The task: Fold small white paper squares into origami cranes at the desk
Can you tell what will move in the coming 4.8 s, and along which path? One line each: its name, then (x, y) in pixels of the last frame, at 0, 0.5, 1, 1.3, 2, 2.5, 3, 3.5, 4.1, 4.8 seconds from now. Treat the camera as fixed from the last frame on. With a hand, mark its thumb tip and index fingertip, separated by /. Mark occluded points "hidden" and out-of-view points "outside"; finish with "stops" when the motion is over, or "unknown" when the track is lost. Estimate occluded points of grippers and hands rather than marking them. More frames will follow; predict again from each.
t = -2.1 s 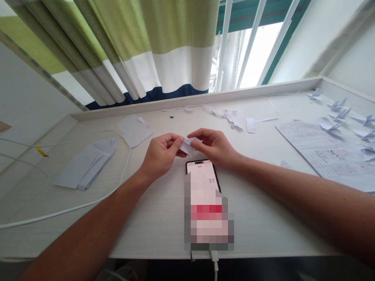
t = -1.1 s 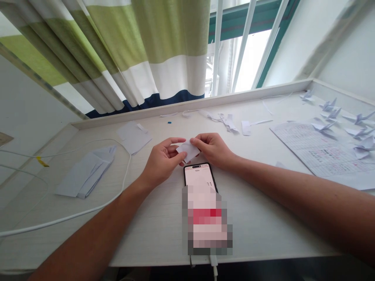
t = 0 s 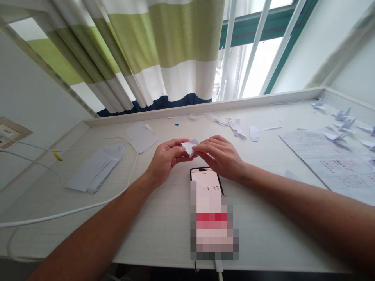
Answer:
small folded white paper: (190, 147) (192, 148) (192, 153) (193, 154) (195, 156) (194, 152) (194, 153) (195, 156) (195, 154) (194, 152)
left hand: (188, 147)/(191, 141) (192, 148)/(190, 141) (194, 144)/(192, 146) (196, 145)/(192, 146) (197, 147)/(193, 148) (193, 144)/(193, 144) (194, 150)/(195, 147) (196, 149)/(196, 149) (196, 146)/(193, 150) (198, 151)/(194, 149)
right hand: (196, 154)/(190, 152) (196, 147)/(195, 141) (197, 149)/(188, 148) (194, 147)/(192, 147) (193, 147)/(194, 150) (195, 146)/(196, 149) (193, 148)/(196, 151) (195, 149)/(197, 152) (196, 144)/(198, 151) (197, 143)/(196, 148)

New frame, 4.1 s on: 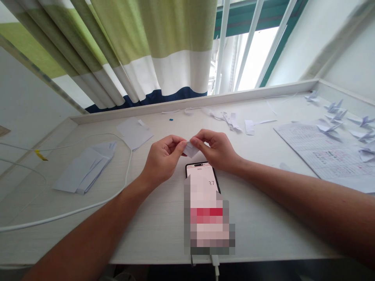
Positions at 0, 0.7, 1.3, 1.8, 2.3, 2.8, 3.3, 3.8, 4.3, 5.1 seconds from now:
small folded white paper: (190, 149) (190, 147) (183, 143) (188, 137) (189, 135) (186, 146) (188, 148) (188, 148) (187, 142) (188, 146)
left hand: (191, 140)/(188, 145) (194, 146)/(189, 143) (185, 142)/(182, 137) (189, 141)/(186, 133) (188, 140)/(185, 130) (185, 146)/(185, 138) (189, 144)/(187, 144) (189, 144)/(190, 144) (187, 144)/(187, 143) (185, 143)/(181, 139)
right hand: (190, 139)/(194, 146) (192, 138)/(191, 143) (190, 153)/(185, 155) (194, 147)/(187, 147) (193, 141)/(196, 138) (194, 141)/(194, 141) (189, 143)/(190, 146) (189, 143)/(190, 148) (187, 144)/(186, 145) (189, 142)/(189, 144)

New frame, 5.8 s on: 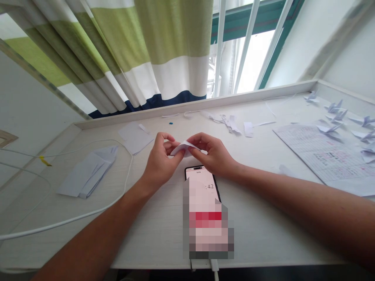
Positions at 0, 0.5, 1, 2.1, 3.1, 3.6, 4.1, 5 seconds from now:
left hand: (187, 150)/(174, 142) (186, 154)/(185, 142) (182, 147)/(182, 145) (185, 155)/(189, 147) (183, 147)/(186, 147) (187, 151)/(188, 148) (186, 148)/(184, 148) (182, 150)/(182, 146)
right hand: (187, 149)/(187, 145) (190, 148)/(187, 146) (189, 149)/(187, 150) (196, 144)/(184, 140) (194, 146)/(189, 145) (190, 149)/(189, 152) (190, 150)/(187, 152) (197, 150)/(191, 155)

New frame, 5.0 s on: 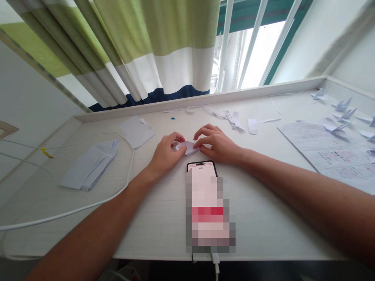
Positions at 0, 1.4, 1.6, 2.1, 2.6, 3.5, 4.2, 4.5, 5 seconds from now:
small folded white paper: (188, 148) (188, 148) (189, 148) (188, 148) (187, 147) (190, 131) (187, 141) stops
left hand: (185, 146)/(184, 142) (182, 152)/(184, 154) (182, 149)/(185, 153) (179, 148)/(178, 150) (179, 146)/(178, 147) (186, 139)/(181, 126) (190, 142)/(186, 138) (192, 142)/(188, 138) (193, 148)/(188, 138)
right hand: (199, 146)/(194, 151) (196, 147)/(193, 151) (197, 146)/(193, 149) (197, 146)/(195, 151) (198, 146)/(195, 149) (193, 129)/(192, 130) (189, 134)/(190, 144) (188, 134)/(188, 142) (189, 139)/(187, 132)

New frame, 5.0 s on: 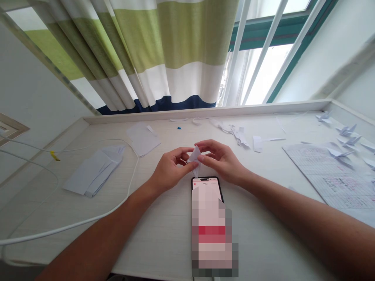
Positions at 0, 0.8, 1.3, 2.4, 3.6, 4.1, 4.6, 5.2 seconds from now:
small folded white paper: (195, 158) (200, 163) (199, 164) (195, 157) (199, 171) (200, 167) (194, 156) (195, 156)
left hand: (199, 163)/(195, 152) (200, 164)/(199, 158) (202, 161)/(197, 167) (196, 154)/(191, 158) (202, 165)/(196, 167) (201, 164)/(194, 166) (198, 153)/(189, 156) (204, 168)/(197, 155)
right hand: (197, 156)/(194, 147) (200, 154)/(199, 156) (200, 152)/(201, 153) (201, 150)/(197, 155) (195, 157)/(200, 166) (208, 140)/(201, 156) (196, 160)/(194, 156) (195, 160)/(198, 159)

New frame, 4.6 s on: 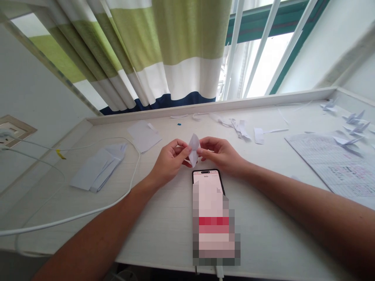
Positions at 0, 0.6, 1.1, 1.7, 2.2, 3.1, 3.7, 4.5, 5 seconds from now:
left hand: (196, 145)/(189, 150) (203, 160)/(196, 149) (201, 161)/(197, 147) (200, 163)/(195, 150) (200, 164)/(196, 151) (195, 158)/(195, 152) (200, 164)/(195, 153) stops
right hand: (195, 152)/(194, 149) (194, 152)/(197, 152) (193, 153)/(199, 155) (196, 149)/(201, 154) (198, 148)/(201, 150) (206, 145)/(200, 146) (201, 142)/(204, 151) stops

